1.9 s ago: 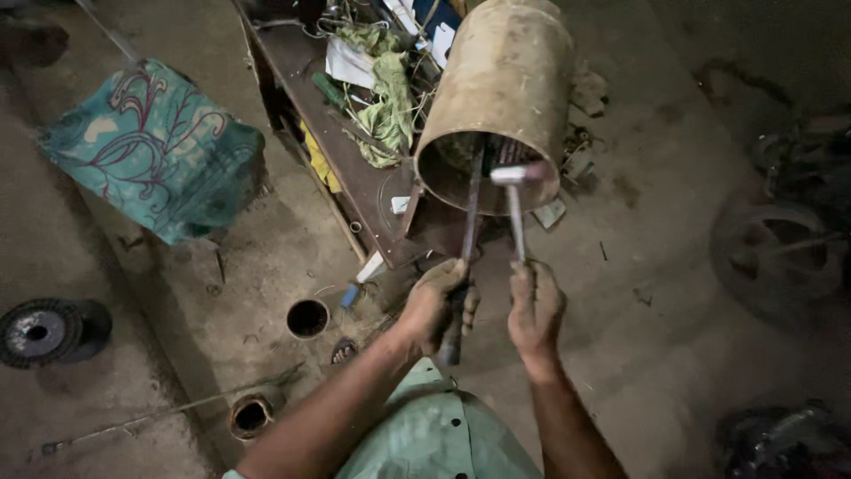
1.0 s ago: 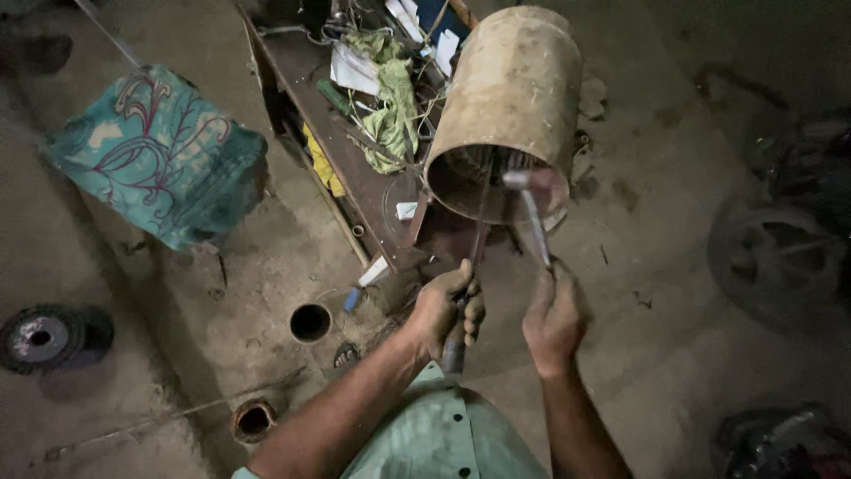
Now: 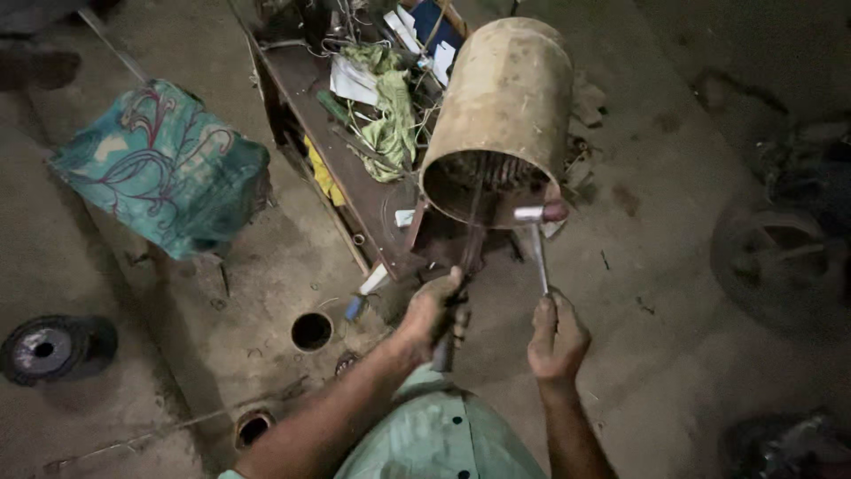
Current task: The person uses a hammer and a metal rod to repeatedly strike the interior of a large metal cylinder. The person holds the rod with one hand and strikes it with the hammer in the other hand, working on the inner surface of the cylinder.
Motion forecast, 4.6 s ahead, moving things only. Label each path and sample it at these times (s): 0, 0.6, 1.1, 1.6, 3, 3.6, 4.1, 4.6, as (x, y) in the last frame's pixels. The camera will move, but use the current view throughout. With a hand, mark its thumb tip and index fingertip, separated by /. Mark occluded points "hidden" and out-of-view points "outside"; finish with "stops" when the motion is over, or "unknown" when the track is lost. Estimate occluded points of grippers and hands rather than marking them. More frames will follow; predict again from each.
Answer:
hammer with metal handle: (539, 253) (527, 269) (524, 268) (521, 268) (504, 245) (558, 261) (490, 245) (560, 260)
flat metal rod with dark handle: (465, 263) (453, 252) (471, 260) (461, 276) (458, 266) (455, 261) (450, 267) (507, 249)
left hand: (458, 263)/(465, 290) (439, 279)/(438, 295) (465, 283)/(474, 305) (447, 300)/(446, 321) (448, 277)/(451, 303) (445, 270)/(448, 297) (440, 272)/(443, 305) (510, 243)/(530, 286)
right hand: (551, 300)/(546, 298) (541, 312)/(535, 312) (540, 310)/(539, 307) (539, 309)/(537, 304) (531, 285)/(538, 298) (545, 282)/(547, 287) (516, 283)/(522, 291) (577, 303)/(562, 295)

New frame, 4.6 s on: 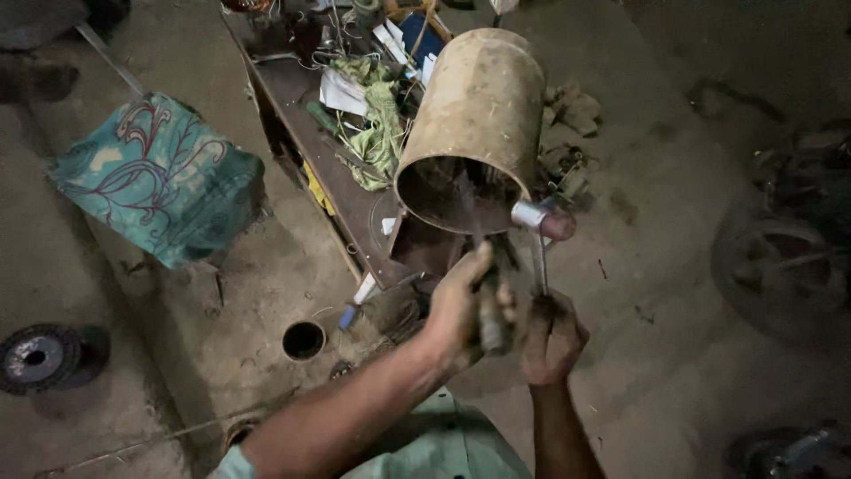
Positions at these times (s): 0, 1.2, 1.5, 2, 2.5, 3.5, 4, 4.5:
hammer with metal handle: (540, 259) (480, 231) (484, 234) (508, 242) (518, 261) (521, 270) (499, 268) (498, 243)
flat metal rod with dark handle: (479, 246) (429, 264) (431, 267) (435, 269) (474, 247) (429, 256) (402, 279) (427, 266)
left hand: (481, 241)/(501, 284) (418, 276)/(423, 291) (419, 281)/(423, 298) (419, 284)/(421, 305) (471, 246)/(490, 270) (412, 281)/(417, 297) (380, 312)/(383, 318) (419, 295)/(425, 298)
right hand: (557, 303)/(543, 295) (495, 273)/(494, 280) (493, 284)/(493, 293) (501, 286)/(501, 295) (523, 302)/(520, 313) (541, 305)/(537, 308) (516, 300)/(512, 300) (505, 289)/(493, 299)

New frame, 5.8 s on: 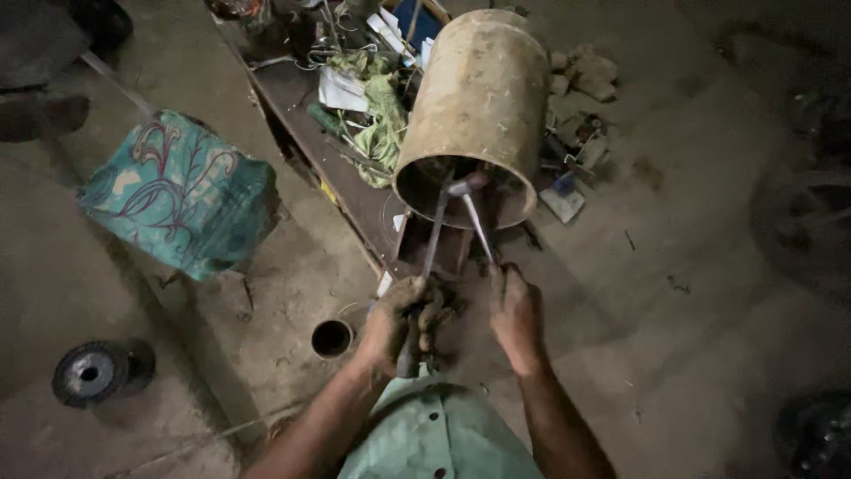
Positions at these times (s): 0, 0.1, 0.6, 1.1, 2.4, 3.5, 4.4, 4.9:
hammer with metal handle: (479, 229) (494, 232) (544, 258) (474, 238) (541, 124) (437, 49) (483, 39) (449, 45)
flat metal rod with dark handle: (429, 263) (429, 264) (427, 268) (424, 264) (430, 267) (440, 260) (415, 285) (400, 270)
left hand: (418, 279)/(423, 296) (419, 281)/(434, 298) (414, 282)/(425, 297) (407, 279)/(419, 296) (426, 298)/(432, 292) (432, 292)/(438, 288) (399, 322)/(407, 334) (378, 304)/(391, 315)
right hand: (495, 278)/(499, 291) (504, 279)/(506, 291) (526, 289)/(511, 295) (499, 279)/(503, 295) (535, 174)/(556, 146) (486, 92)/(502, 98) (508, 89)/(519, 101) (494, 113)/(499, 119)

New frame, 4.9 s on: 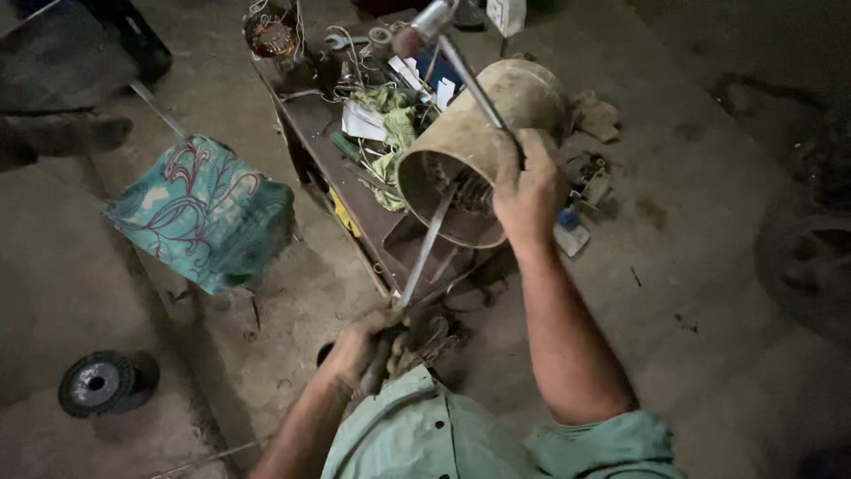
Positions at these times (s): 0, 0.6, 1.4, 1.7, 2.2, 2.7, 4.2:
hammer with metal handle: (468, 80) (467, 246) (522, 228) (460, 217) (472, 227) (461, 223) (543, 262)
flat metal rod with dark handle: (414, 279) (412, 258) (402, 266) (392, 281) (390, 311) (383, 317) (462, 279)
left hand: (392, 310)/(403, 321) (398, 271)/(403, 285) (385, 282)/(391, 295) (373, 301)/(378, 320) (367, 343)/(376, 355) (369, 349)/(378, 343) (451, 283)/(457, 316)
right hand: (504, 137)/(509, 143) (473, 287)/(461, 297) (487, 232)/(549, 218) (507, 218)/(546, 178) (535, 210)/(538, 151) (526, 184)/(507, 136) (545, 299)/(531, 304)

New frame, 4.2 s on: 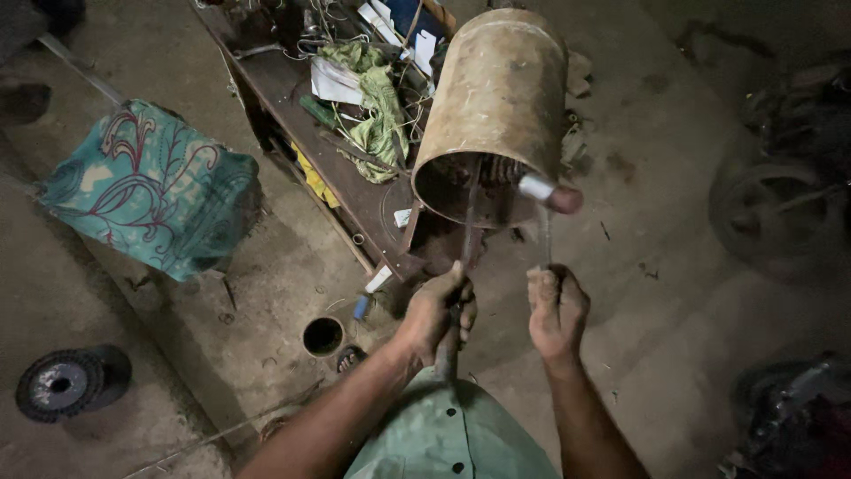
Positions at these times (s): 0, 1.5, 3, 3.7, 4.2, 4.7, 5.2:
hammer with metal handle: (547, 237) (503, 221) (515, 238) (543, 250) (519, 269) (519, 253) (523, 238)
flat metal rod with dark handle: (465, 259) (460, 260) (456, 266) (501, 250) (462, 282) (452, 260) (446, 254)
left hand: (454, 264)/(462, 298) (449, 263)/(457, 296) (448, 268)/(454, 299) (516, 267)/(511, 266) (444, 330)/(433, 311) (447, 288)/(457, 288) (439, 285)/(448, 295)
right hand: (551, 276)/(534, 280) (519, 274)/(515, 293) (534, 277)/(529, 281) (558, 289)/(556, 312) (533, 303)/(527, 314) (534, 293)/(526, 298) (528, 275)/(518, 275)

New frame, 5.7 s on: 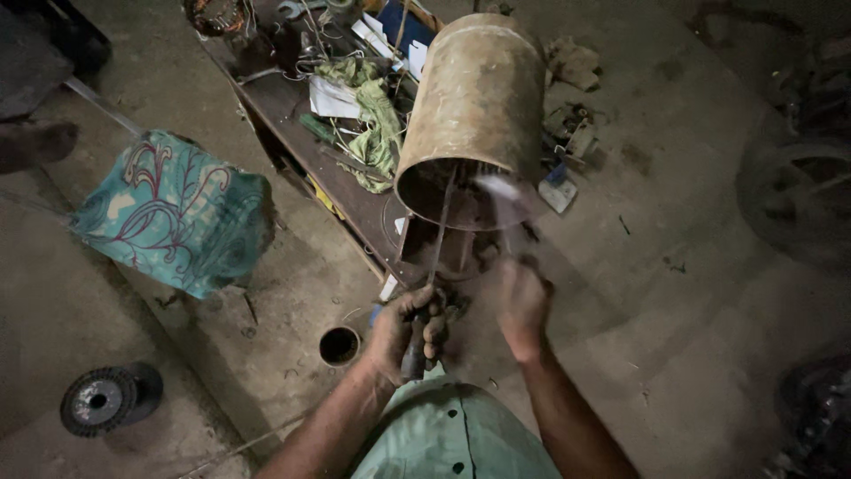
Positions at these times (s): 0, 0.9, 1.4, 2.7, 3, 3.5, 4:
hammer with metal handle: (507, 229) (472, 234) (546, 252) (600, 71) (436, 81) (444, 54) (451, 51)
flat metal rod with dark handle: (435, 263) (430, 265) (429, 266) (451, 272) (450, 265) (538, 227) (419, 258)
left hand: (426, 288)/(430, 309) (421, 291)/(428, 309) (420, 293)/(424, 311) (454, 314)/(453, 309) (453, 316)/(454, 306) (569, 235)/(568, 237) (401, 314)/(392, 284)
right hand: (513, 264)/(509, 275) (501, 286)/(508, 301) (540, 290)/(529, 308) (578, 117)/(578, 113) (473, 113)/(478, 94) (481, 94)/(491, 76) (481, 91)/(495, 87)

